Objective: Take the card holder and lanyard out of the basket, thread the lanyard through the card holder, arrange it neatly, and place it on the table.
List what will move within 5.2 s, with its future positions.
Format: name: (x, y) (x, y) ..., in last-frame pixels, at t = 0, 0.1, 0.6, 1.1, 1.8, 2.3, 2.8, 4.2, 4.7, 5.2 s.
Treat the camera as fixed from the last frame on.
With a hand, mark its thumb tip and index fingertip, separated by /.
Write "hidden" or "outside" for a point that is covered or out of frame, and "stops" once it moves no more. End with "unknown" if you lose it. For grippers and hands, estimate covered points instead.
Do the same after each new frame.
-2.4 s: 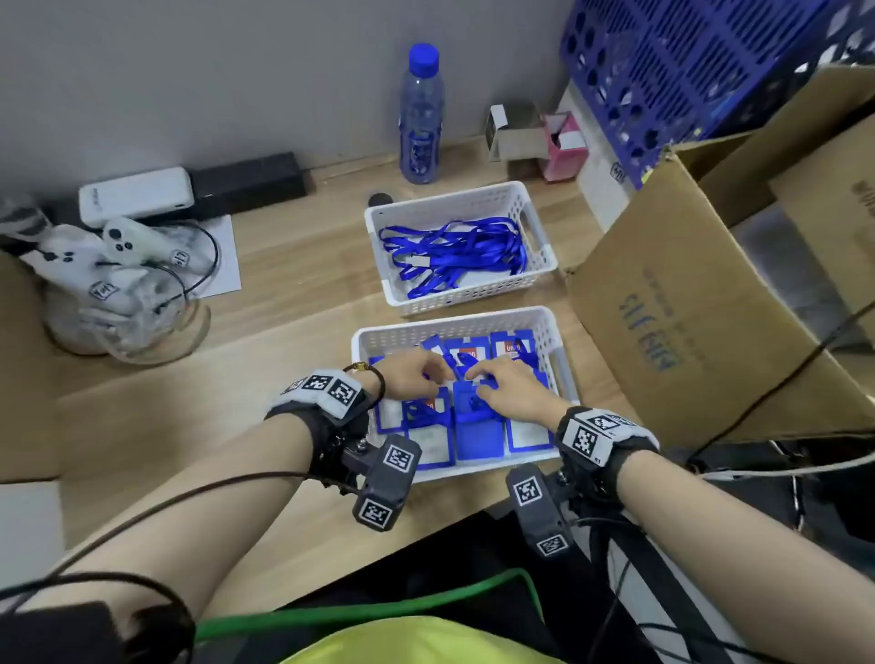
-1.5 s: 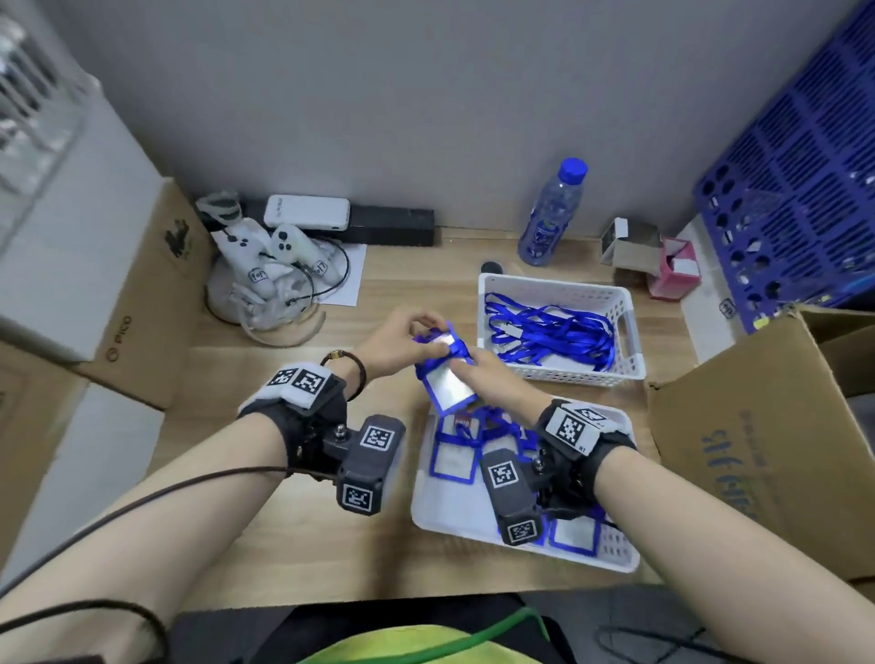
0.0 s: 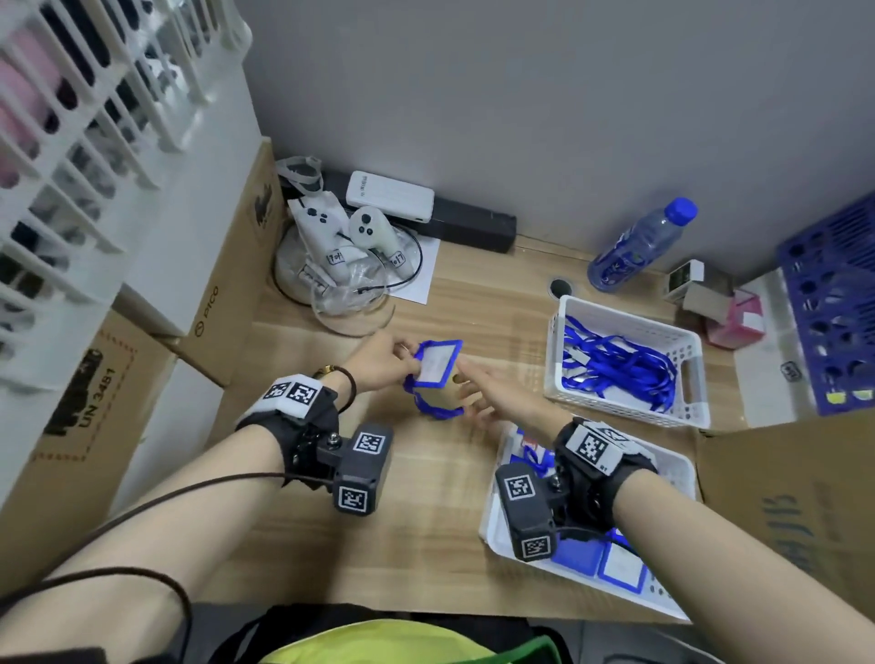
blue card holder with white card: (436, 363) (454, 363) (414, 389) (461, 398) (460, 376) (435, 439) (442, 429) (397, 406) (392, 434) (347, 439)
blue lanyard with clip: (433, 404) (439, 396) (402, 386) (423, 373) (371, 356) (407, 348) (413, 347) (423, 352) (428, 366) (420, 359)
left hand: (415, 371)/(415, 362) (436, 371)/(435, 367) (376, 360)/(384, 361) (450, 342)/(465, 346) (438, 341)/(444, 366) (461, 397)/(452, 412) (463, 385)/(451, 406) (431, 373)/(427, 382) (444, 411)/(435, 428) (388, 401)/(376, 374)
right hand: (457, 356)/(451, 382) (430, 366)/(426, 382) (423, 388)/(416, 391) (464, 395)/(462, 401) (453, 389)/(449, 380) (458, 359)/(447, 380) (461, 352)/(451, 375) (447, 379)/(440, 384) (451, 378)/(442, 383) (447, 333)/(467, 351)

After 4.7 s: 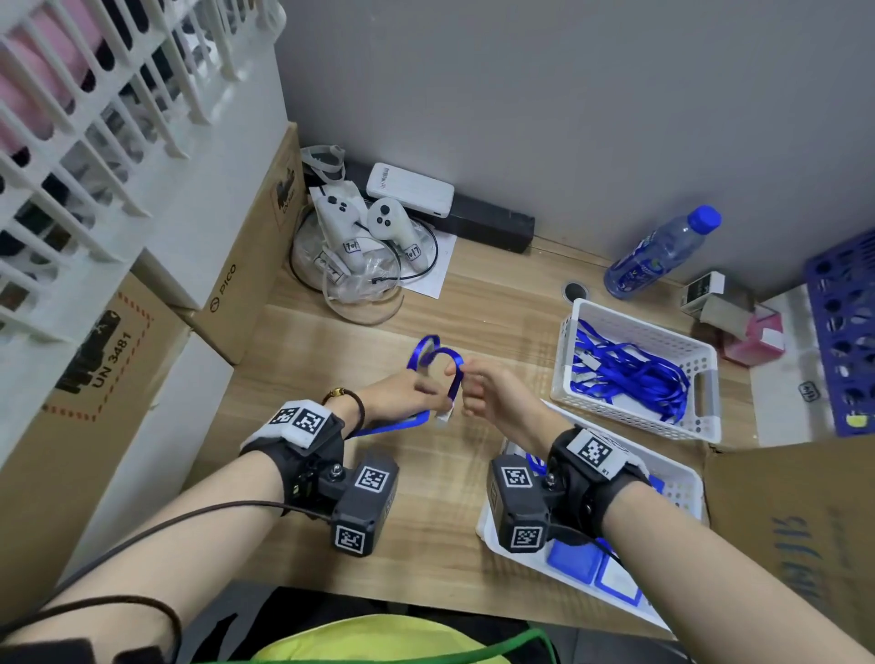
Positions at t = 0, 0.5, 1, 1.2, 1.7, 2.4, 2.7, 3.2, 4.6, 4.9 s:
blue card holder with white card: (396, 423) (351, 426) (378, 425) (342, 406) (358, 393) (429, 411) (485, 419) (550, 376) (566, 370) (545, 346)
blue lanyard with clip: (436, 359) (429, 352) (439, 349) (430, 364) (421, 330) stops
left hand: (450, 404)/(439, 420) (394, 391)/(384, 364) (413, 384)/(408, 407) (375, 365)/(371, 381) (388, 354)/(375, 322) (464, 365)/(466, 377) (519, 357)/(522, 374) (560, 354)/(555, 358) (570, 357)/(574, 356) (545, 332)/(550, 330)
right hand: (459, 371)/(450, 375) (458, 325)/(476, 343) (479, 319)/(492, 331) (497, 364)/(503, 373) (483, 368)/(477, 366) (506, 435)/(504, 439) (521, 387)/(514, 394) (612, 362)/(594, 362) (596, 361)/(596, 361) (619, 376)/(615, 352)

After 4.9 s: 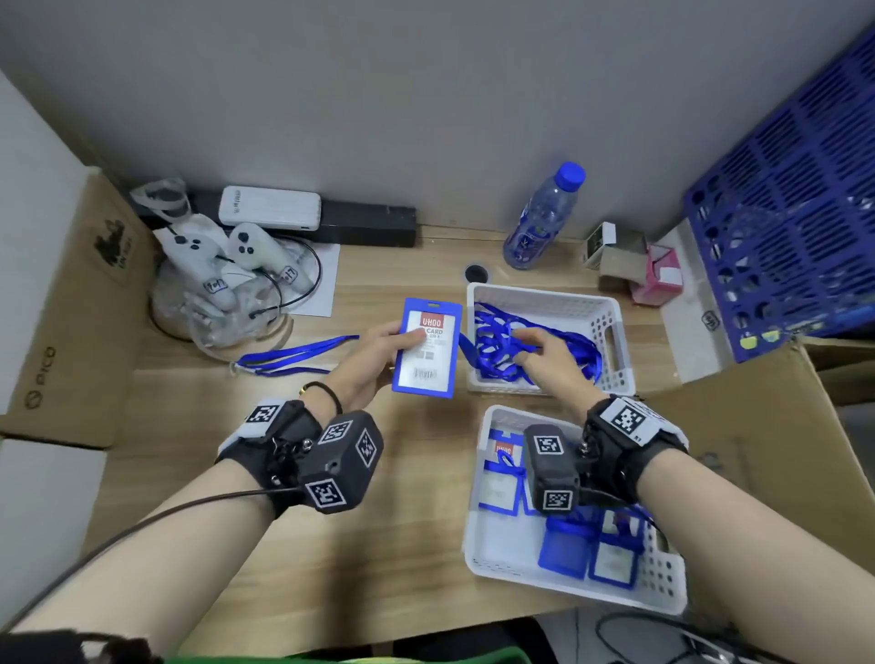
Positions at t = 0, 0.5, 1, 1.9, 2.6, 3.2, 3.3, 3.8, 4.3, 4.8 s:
blue card holder with white card: (428, 348) (233, 304) (314, 376) (321, 441) (322, 483) (333, 484) (337, 485) (343, 484) (335, 489) (356, 423)
blue lanyard with clip: (479, 352) (343, 345) (352, 456) (383, 484) (380, 511) (384, 520) (385, 520) (386, 524) (384, 523) (396, 495)
left hand: (423, 334)/(431, 330) (223, 301)/(226, 293) (304, 369)/(316, 361) (313, 432)/(325, 410) (352, 459)/(357, 458) (364, 466)/(364, 464) (368, 469)/(368, 466) (374, 468)/(367, 467) (369, 472)/(362, 476) (353, 440)/(359, 430)
right hand: (517, 356)/(513, 332) (393, 388)/(395, 409) (335, 398)/(328, 356) (395, 410)/(382, 414) (363, 436)/(365, 459) (370, 439)/(384, 464) (369, 445)/(391, 466) (384, 427)/(387, 463) (391, 466)/(377, 486) (405, 417)/(391, 439)

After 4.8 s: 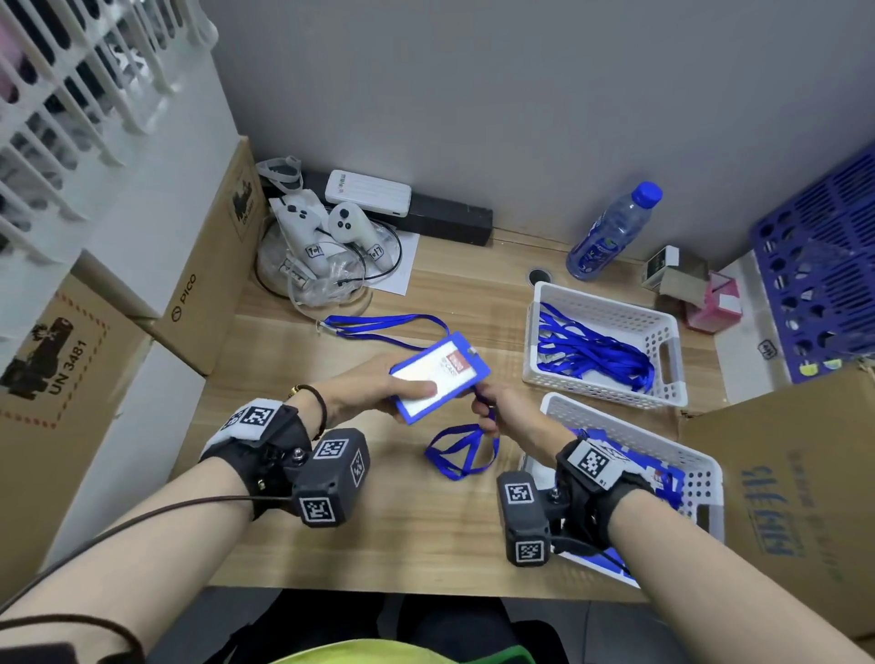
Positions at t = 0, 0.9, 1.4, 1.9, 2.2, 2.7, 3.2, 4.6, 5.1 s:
blue card holder with white card: (439, 376) (421, 369) (402, 402) (395, 347) (391, 340) (392, 351) (439, 404) (400, 381) (383, 383)
blue lanyard with clip: (462, 450) (438, 393) (406, 384) (397, 350) (399, 351) (402, 360) (439, 398) (404, 362) (387, 367)
left hand: (438, 389)/(439, 385) (418, 386)/(423, 371) (392, 408)/(404, 398) (394, 354)/(398, 340) (387, 345)/(383, 332) (390, 350)/(380, 340) (433, 399)/(424, 398) (392, 377)/(391, 350) (398, 380)/(399, 354)
right hand: (476, 384)/(464, 399) (453, 387)/(450, 404) (413, 337)/(426, 362) (430, 368)/(423, 386) (415, 386)/(401, 383) (421, 377)/(400, 363) (423, 327)/(411, 328) (410, 381)/(421, 384) (395, 385)/(402, 386)

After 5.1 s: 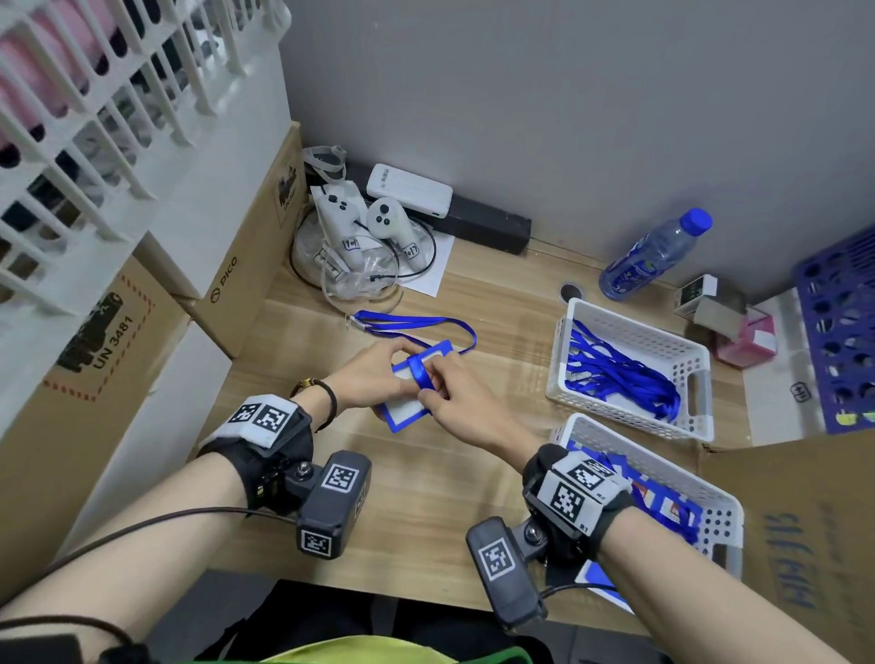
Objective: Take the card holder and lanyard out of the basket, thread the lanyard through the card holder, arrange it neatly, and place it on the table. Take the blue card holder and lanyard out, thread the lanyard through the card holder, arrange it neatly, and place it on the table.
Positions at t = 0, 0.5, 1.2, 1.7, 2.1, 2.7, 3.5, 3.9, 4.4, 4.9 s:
blue card holder with white card: (414, 387) (416, 387) (418, 393) (416, 421) (403, 449) (308, 453) (284, 404) (262, 397) (250, 419) (250, 419)
blue lanyard with clip: (420, 372) (428, 381) (420, 389) (435, 409) (412, 441) (321, 428) (285, 401) (265, 393) (255, 410) (255, 410)
left hand: (430, 387)/(432, 360) (432, 383)/(425, 380) (431, 360)/(437, 370) (435, 395)/(433, 393) (404, 419)/(405, 413) (311, 424)/(301, 418) (292, 424)/(282, 421) (282, 405)/(250, 377) (479, 399)/(479, 402) (616, 403)/(598, 467)
right hand: (427, 392)/(434, 394) (441, 376)/(415, 361) (445, 374)/(436, 378) (448, 378)/(439, 384) (428, 411)/(423, 403) (325, 409)/(308, 409) (399, 429)/(382, 432) (385, 426)/(368, 429) (528, 437)/(510, 433) (636, 530)/(635, 500)

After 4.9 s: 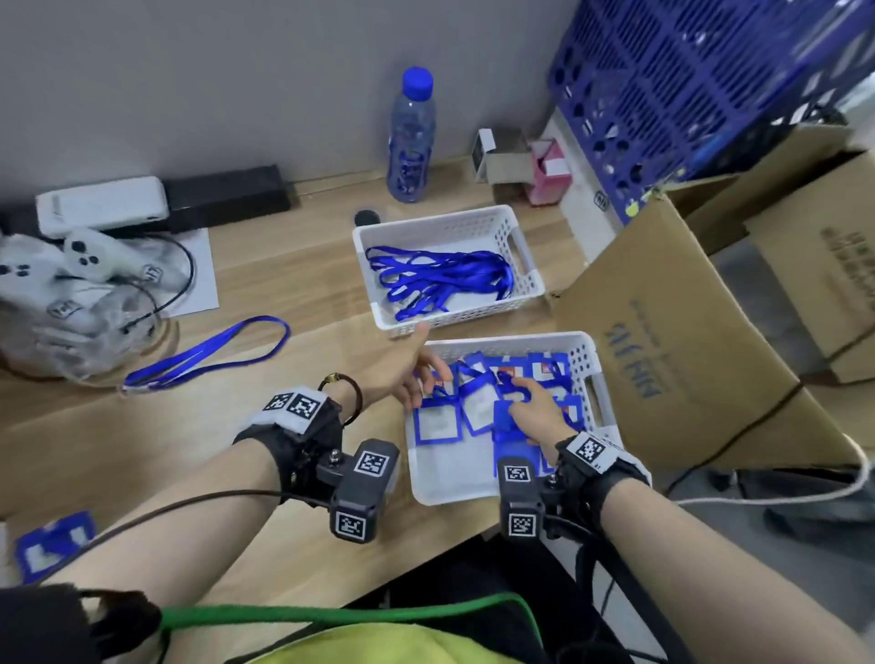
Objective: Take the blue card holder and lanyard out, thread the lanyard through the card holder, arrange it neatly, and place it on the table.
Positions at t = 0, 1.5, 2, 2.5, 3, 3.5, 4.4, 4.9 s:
solid blue card holder: (514, 433) (286, 402) (309, 412) (302, 439) (300, 460) (288, 458) (319, 438) (271, 359)
blue lanyard strap: hidden (254, 397) (276, 411) (271, 428) (270, 455) (263, 456) (252, 478) (237, 464)
left hand: (426, 318)/(446, 383) (229, 401)/(246, 393) (257, 426)/(234, 391) (262, 450)/(264, 436) (263, 450)/(271, 448) (251, 457)/(257, 448) (239, 421)/(246, 421) (223, 442)/(275, 415)
right hand: (514, 410)/(508, 382) (286, 403)/(261, 369) (296, 398)/(292, 386) (281, 421)/(273, 401) (278, 446)/(262, 445) (286, 453)/(290, 456) (311, 420)/(300, 419) (283, 350)/(268, 347)

